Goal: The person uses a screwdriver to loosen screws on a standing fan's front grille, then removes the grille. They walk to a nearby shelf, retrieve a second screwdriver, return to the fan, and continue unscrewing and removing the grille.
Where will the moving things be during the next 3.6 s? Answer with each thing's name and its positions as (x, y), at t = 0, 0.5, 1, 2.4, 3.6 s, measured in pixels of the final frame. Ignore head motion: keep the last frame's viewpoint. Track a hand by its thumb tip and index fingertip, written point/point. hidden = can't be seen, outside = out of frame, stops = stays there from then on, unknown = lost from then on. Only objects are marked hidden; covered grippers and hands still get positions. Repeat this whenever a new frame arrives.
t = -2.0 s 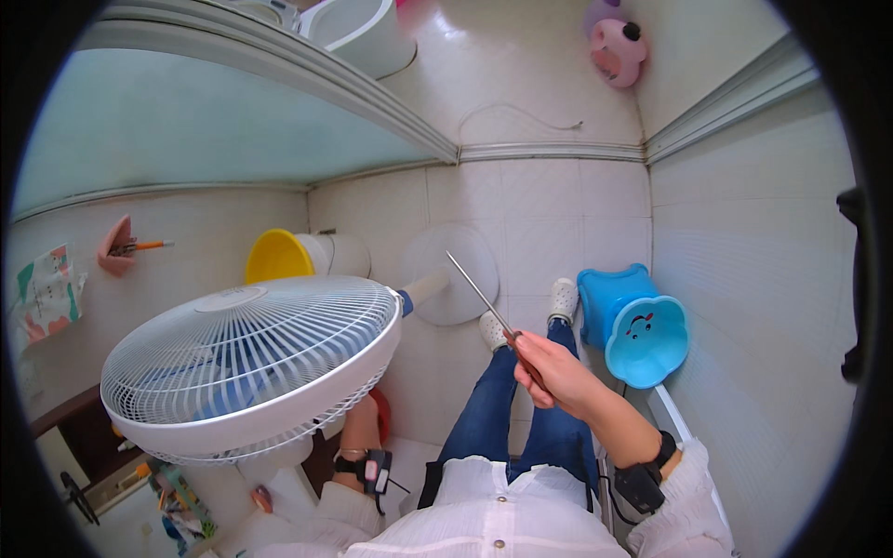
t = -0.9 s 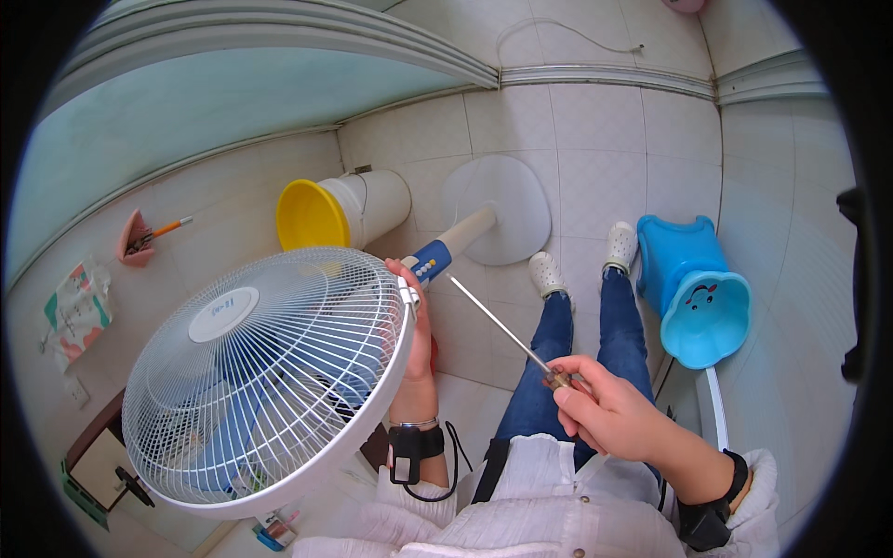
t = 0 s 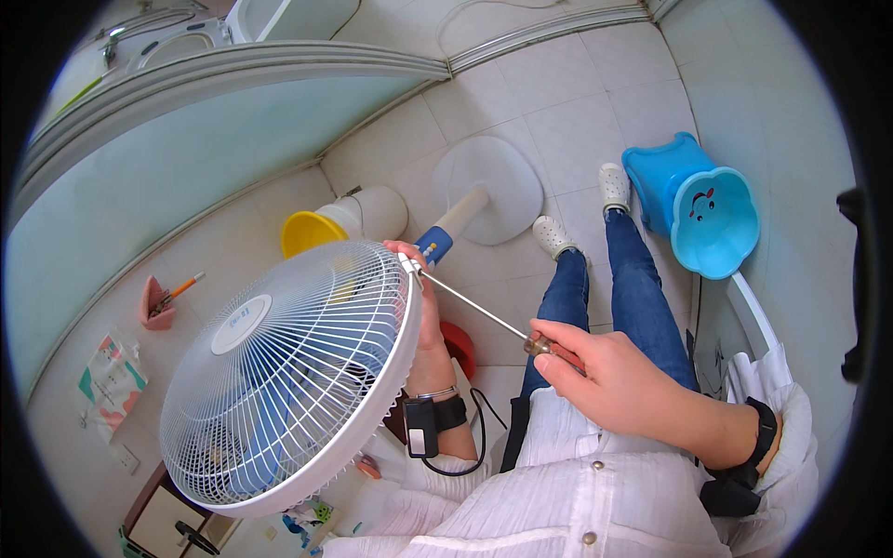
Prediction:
long screwdriver with red-brown handle: (516, 333) (513, 335) (499, 325) (476, 328) (474, 317)
right hand: (545, 366)/(540, 332) (546, 355)/(531, 369) (517, 343)/(509, 362) (495, 381)/(488, 344) (525, 374)/(503, 324)

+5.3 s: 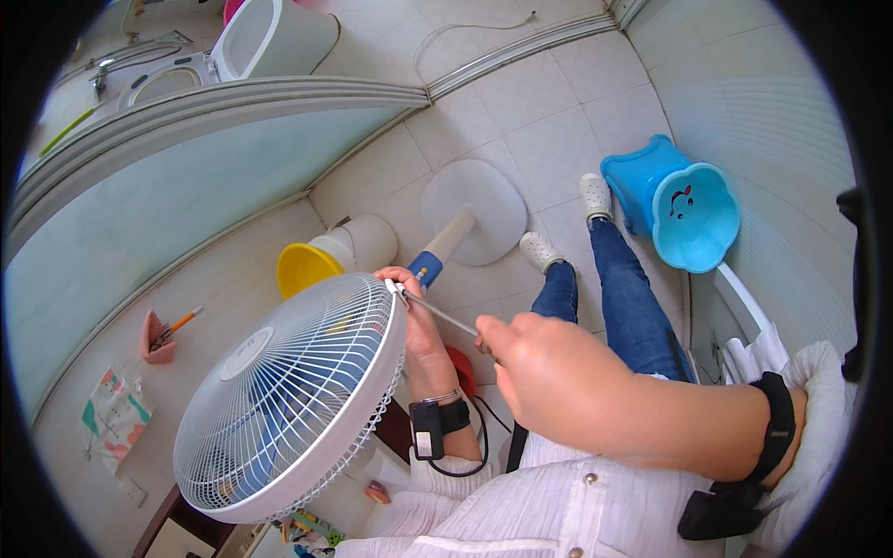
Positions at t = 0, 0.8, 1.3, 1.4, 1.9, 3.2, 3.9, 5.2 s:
long screwdriver with red-brown handle: (472, 332) (477, 326) (457, 343) (459, 330) (470, 334) (469, 328) (473, 323) (451, 315)
left hand: (363, 296)/(365, 281) (360, 295)/(362, 279) (357, 290)/(364, 280) (357, 291)/(362, 278) (361, 293)/(365, 283) (371, 302)/(384, 275) (366, 329)/(380, 290) (371, 308)/(383, 273)
right hand: (509, 369)/(494, 349) (492, 355)/(493, 358) (494, 380)/(480, 330) (490, 371)/(478, 336) (486, 373)/(486, 349) (488, 349)/(493, 330) (490, 325)/(489, 330) (467, 359)/(469, 329)

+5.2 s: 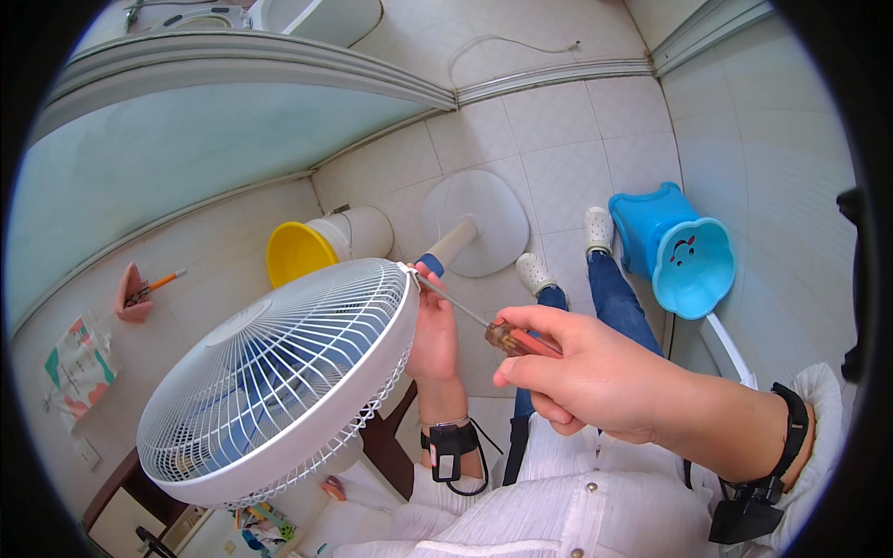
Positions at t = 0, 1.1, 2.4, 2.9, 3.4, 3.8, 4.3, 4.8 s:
long screwdriver with red-brown handle: (488, 325) (466, 329) (497, 322) (497, 319) (496, 330) (517, 324) (502, 319) (513, 330)
left hand: (380, 303)/(399, 269) (384, 307)/(395, 279) (366, 289)/(368, 265) (360, 291)/(363, 274) (368, 296)/(373, 275) (371, 288)/(375, 276) stops
right hand: (507, 372)/(498, 342) (520, 388)/(486, 337) (518, 334)/(507, 333) (514, 337)/(509, 329) (548, 380)/(519, 333) (542, 336)/(527, 338) (548, 353)/(524, 309) (532, 352)/(539, 363)

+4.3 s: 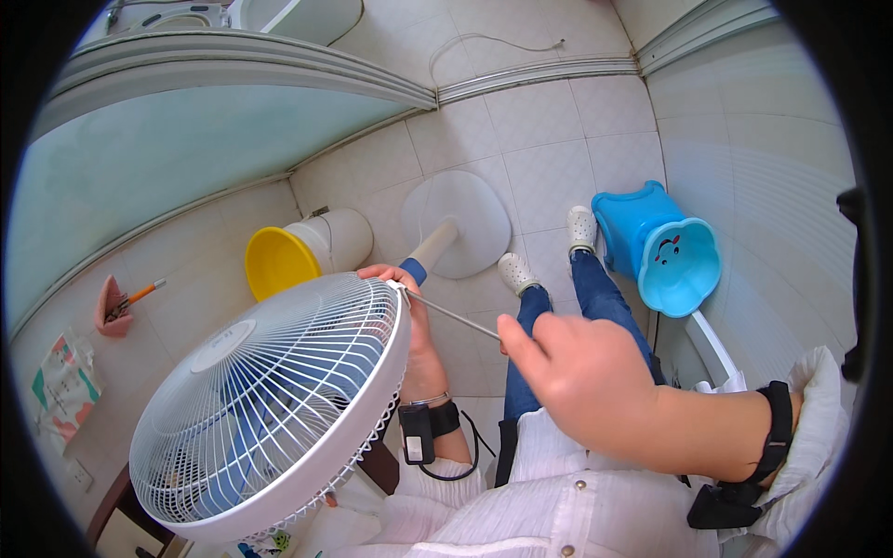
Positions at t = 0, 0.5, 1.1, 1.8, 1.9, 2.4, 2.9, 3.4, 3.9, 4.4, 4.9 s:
long screwdriver with red-brown handle: (494, 335) (506, 345) (508, 337) (494, 356) (501, 349) (500, 347) (543, 352) (518, 352) (510, 347) (512, 342) (499, 345)
right hand: (542, 368)/(517, 324) (526, 367)/(532, 378) (533, 342)/(521, 360) (532, 382)/(512, 340) (540, 370)/(514, 350) (536, 378)/(517, 343) (577, 395)/(569, 344) (552, 391)/(547, 346) (542, 384)/(537, 339) (541, 361)/(521, 336) (545, 383)/(524, 347)

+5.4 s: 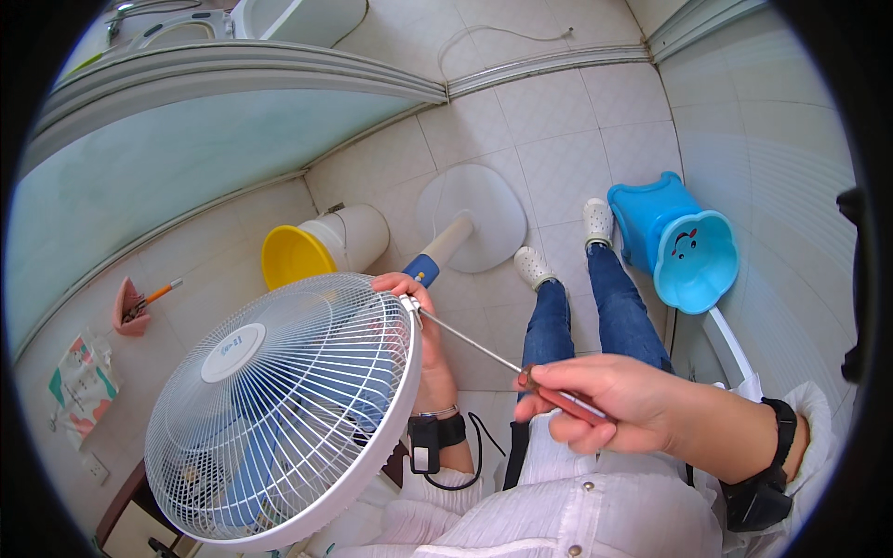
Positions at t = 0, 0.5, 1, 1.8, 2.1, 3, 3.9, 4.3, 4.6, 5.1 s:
long screwdriver with red-brown handle: (519, 371) (504, 373) (495, 387) (500, 386) (489, 349) (505, 358) (521, 363) (503, 338) (515, 370) (500, 343)
right hand: (536, 372)/(528, 400) (526, 409)/(511, 351) (505, 425)/(498, 397) (504, 428)/(492, 398) (537, 408)/(512, 362) (528, 398)/(513, 355) (543, 366)/(514, 367) (552, 379)/(523, 335) (537, 384)/(525, 354) (534, 391)/(523, 354)

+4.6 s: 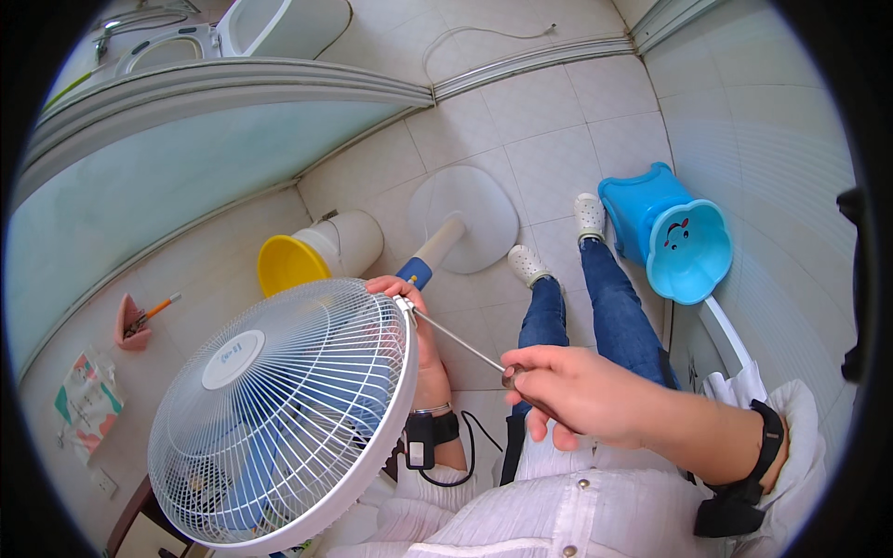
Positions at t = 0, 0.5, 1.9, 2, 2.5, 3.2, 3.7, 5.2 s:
white standing fan with blue blades: (294, 403) (293, 403) (289, 411) (291, 408) (314, 365) (334, 334) (308, 285) (262, 334)
long screwdriver with red-brown handle: (501, 368) (484, 343) (425, 271) (414, 263) (423, 254) (495, 301) (466, 327) (419, 199)
left hand: (357, 306)/(359, 290) (357, 308)/(359, 291) (353, 326)/(360, 299) (338, 352)/(345, 328) (352, 422)/(354, 406) (345, 361)/(351, 351) (333, 338)/(339, 330) (235, 516)/(173, 488)
right hand: (522, 382)/(511, 353) (520, 389)/(507, 353) (401, 293)/(413, 295) (393, 290)/(406, 292) (408, 276)/(419, 286) (476, 315)/(487, 323) (448, 336)/(459, 342) (394, 207)/(410, 224)

